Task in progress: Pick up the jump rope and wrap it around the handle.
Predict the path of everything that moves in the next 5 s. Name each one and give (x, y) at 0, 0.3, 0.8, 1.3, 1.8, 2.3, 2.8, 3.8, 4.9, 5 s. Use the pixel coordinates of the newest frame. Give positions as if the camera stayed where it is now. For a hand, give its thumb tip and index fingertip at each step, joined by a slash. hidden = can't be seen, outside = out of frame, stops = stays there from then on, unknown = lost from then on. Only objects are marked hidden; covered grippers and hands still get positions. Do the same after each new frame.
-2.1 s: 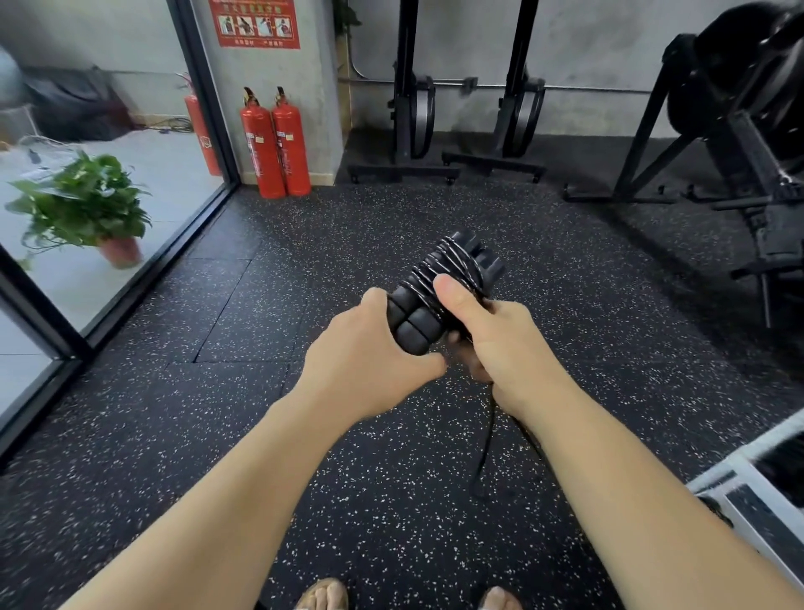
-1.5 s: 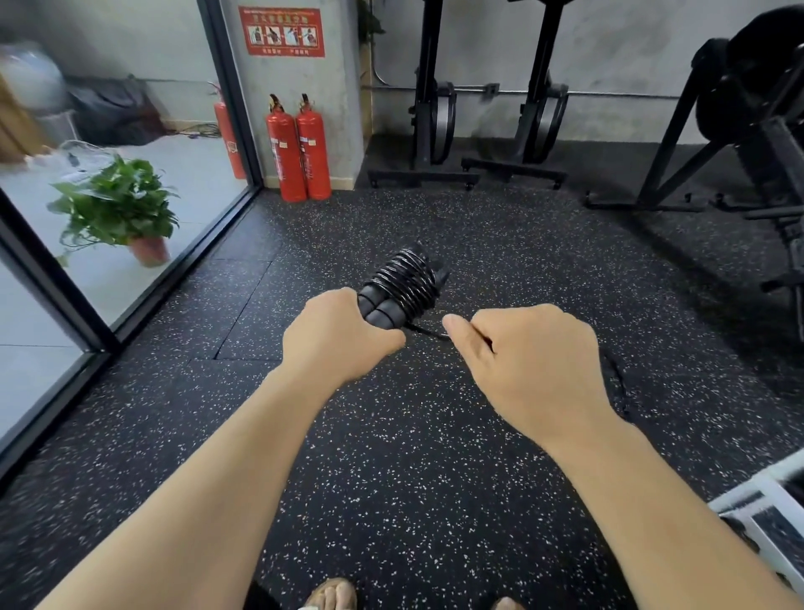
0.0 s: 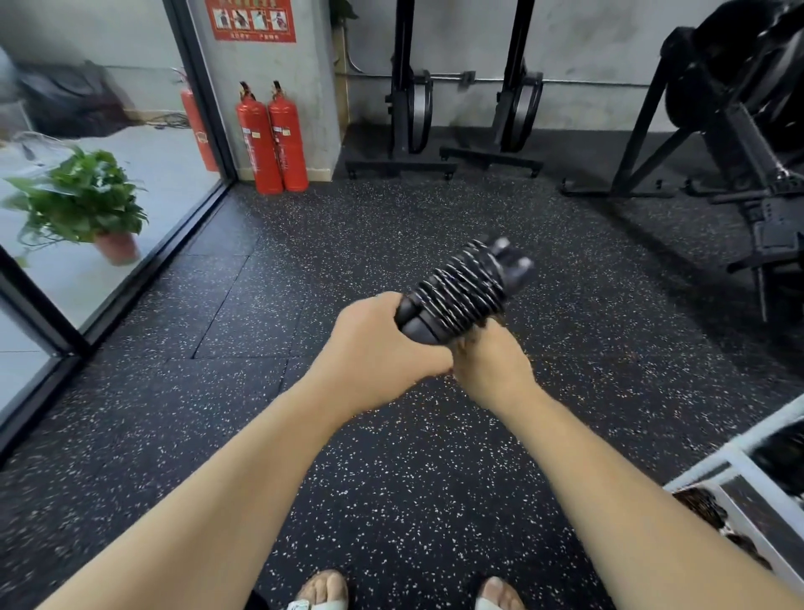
black jump rope: (450, 299) (384, 307) (426, 360) (482, 403) (447, 295) (400, 274) (399, 279) (407, 280) (399, 293) (400, 296)
left hand: (439, 356)/(411, 337) (371, 344)/(348, 332) (408, 352)/(404, 331) (434, 419)/(438, 396) (438, 380)/(453, 337) (397, 316)/(439, 302) (398, 323)/(420, 324) (410, 311)/(423, 323) (416, 311)/(423, 327) (412, 318)/(422, 332)
right hand: (453, 340)/(448, 360) (402, 372)/(411, 371) (415, 331)/(443, 361) (441, 342)/(477, 359) (435, 323)/(453, 357) (449, 331)/(432, 296) (429, 326)/(430, 337) (408, 321)/(431, 304) (404, 327)/(411, 297) (405, 333)/(412, 303)

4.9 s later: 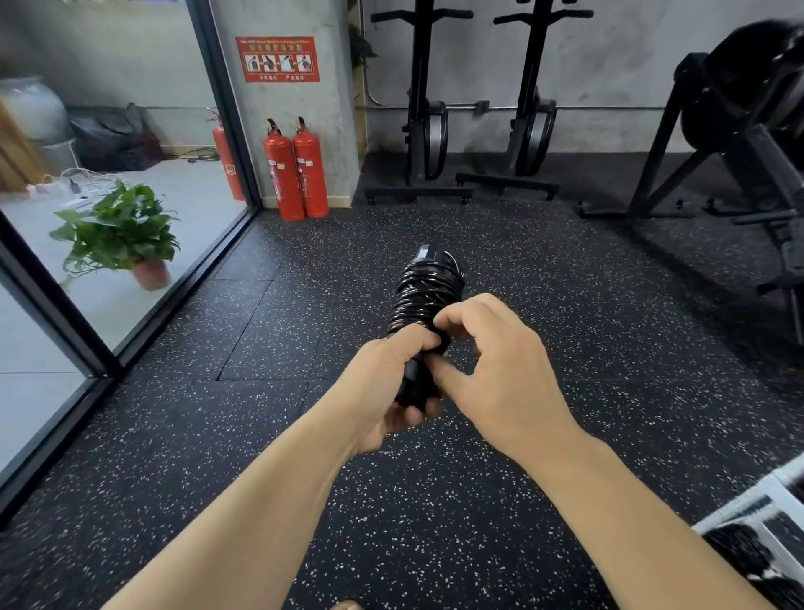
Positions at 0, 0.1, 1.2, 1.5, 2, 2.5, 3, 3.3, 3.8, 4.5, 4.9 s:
black jump rope: (422, 322) (423, 325) (449, 330) (447, 326) (431, 322) (444, 337) (483, 328) (483, 324) (471, 334) (616, 392) (801, 530)
left hand: (438, 340)/(445, 355) (435, 346)/(444, 360) (451, 337)/(473, 372) (450, 332)/(476, 359) (436, 336)/(446, 364) (457, 358)/(458, 384) (494, 359)/(522, 372) (494, 355)/(517, 365) (490, 371)/(475, 357) (588, 376)/(599, 358) outside/(776, 500)
right hand: (428, 356)/(434, 326) (428, 362)/(435, 332) (460, 354)/(459, 342) (451, 358)/(466, 344) (440, 345)/(434, 323) (455, 349)/(455, 349) (517, 322)/(512, 327) (525, 314)/(517, 323) (520, 306)/(514, 313) (632, 364)/(648, 374) outside/(796, 496)

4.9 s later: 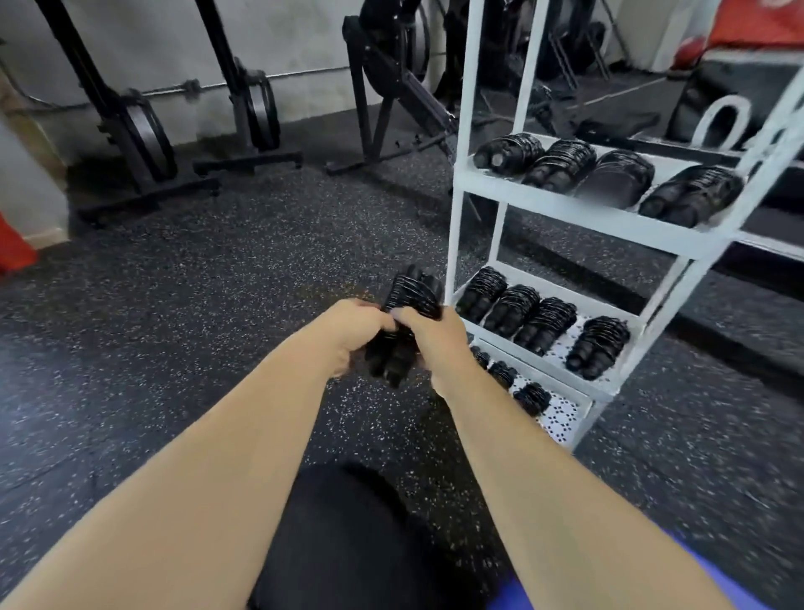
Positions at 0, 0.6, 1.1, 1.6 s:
black jump rope: (402, 326) (468, 403) (532, 422) (548, 429)
left hand: (398, 329)/(394, 317) (445, 389)/(458, 379) (463, 400)/(476, 388) (474, 406)/(487, 394)
right hand: (386, 308)/(405, 309) (468, 373)/(477, 388) (530, 405)/(547, 428) (554, 416)/(572, 435)

